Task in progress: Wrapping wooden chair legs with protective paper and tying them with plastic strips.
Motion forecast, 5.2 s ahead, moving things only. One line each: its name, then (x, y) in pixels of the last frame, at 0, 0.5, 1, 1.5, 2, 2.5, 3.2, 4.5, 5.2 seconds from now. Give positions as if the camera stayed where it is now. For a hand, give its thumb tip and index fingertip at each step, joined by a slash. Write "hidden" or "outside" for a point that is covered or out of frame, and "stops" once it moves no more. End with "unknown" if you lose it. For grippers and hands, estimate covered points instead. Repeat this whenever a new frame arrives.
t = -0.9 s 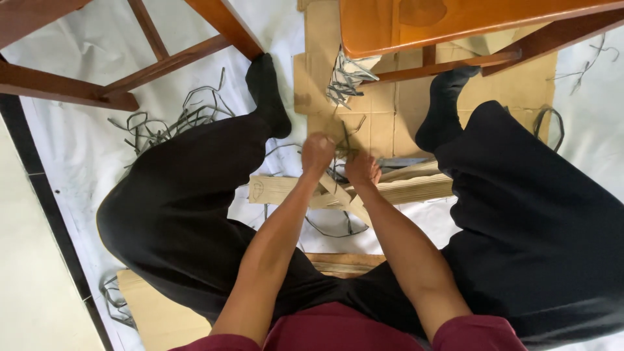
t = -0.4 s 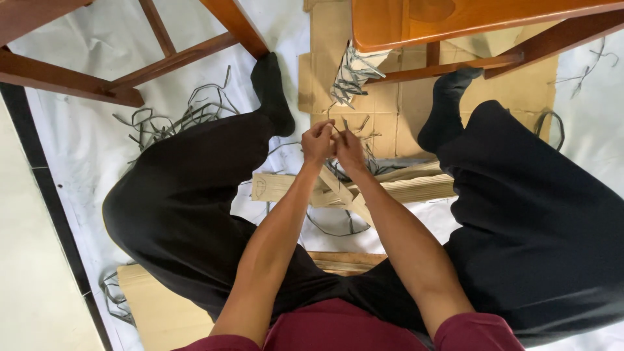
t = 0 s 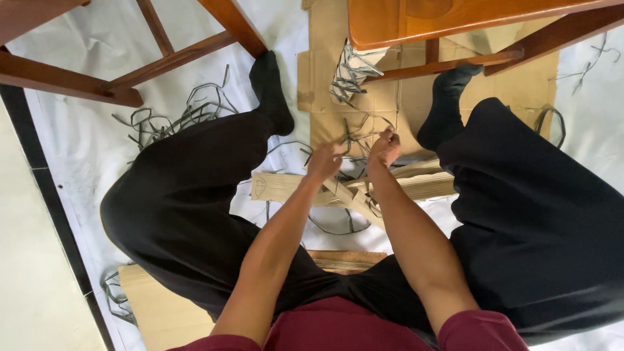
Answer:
grey plastic tying strip: (375, 121) (377, 117) (371, 114) (375, 116) (379, 109) (351, 112) (354, 74) (338, 125) (342, 127)
tangled bunch of grey plastic strips: (354, 148) (352, 155) (350, 151) (340, 155) (358, 167) (358, 173) stops
left hand: (340, 155)/(333, 144) (338, 145)/(339, 144) (335, 140)/(335, 134) (327, 141)/(328, 137) (334, 188)/(338, 185) (320, 106)/(324, 97) (331, 106)/(351, 73) (326, 141)/(328, 139) (334, 126)/(334, 121)
right hand: (392, 126)/(383, 132) (400, 137)/(409, 139) (381, 138)/(384, 125) (344, 149)/(341, 155) (403, 99)/(398, 96) (384, 104)/(382, 94) (386, 107)/(387, 97) (345, 130)/(344, 127) (343, 136)/(338, 126)

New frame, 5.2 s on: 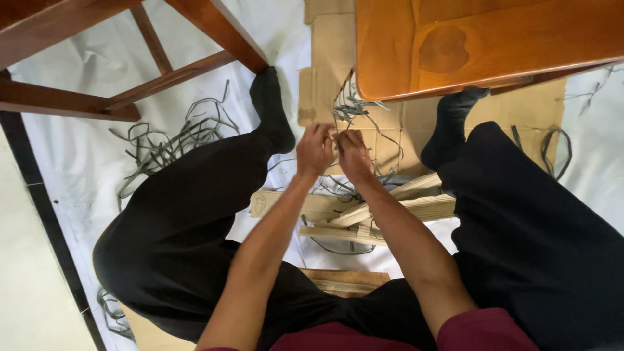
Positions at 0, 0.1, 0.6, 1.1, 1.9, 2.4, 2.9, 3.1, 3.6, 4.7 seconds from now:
grey plastic tying strip: (337, 137) (338, 134) (345, 132) (338, 127) (333, 118) (336, 120) (338, 126) (338, 126) (336, 127) (346, 120)
left hand: (329, 136)/(329, 131) (333, 134)/(339, 119) (338, 127)/(332, 131) (315, 118)/(316, 123) (314, 104)/(313, 108) (329, 120)/(325, 119) (335, 123)/(331, 124) (335, 126)/(331, 125) (332, 126)/(331, 124) (322, 114)/(320, 113)
right hand: (339, 144)/(334, 135) (339, 144)/(334, 137) (343, 136)/(344, 132) (352, 132)/(355, 135) (346, 129)/(349, 127) (342, 127)/(341, 128) (338, 132)/(334, 133) (345, 128)/(340, 132) (341, 126)/(337, 131) (365, 127)/(361, 127)

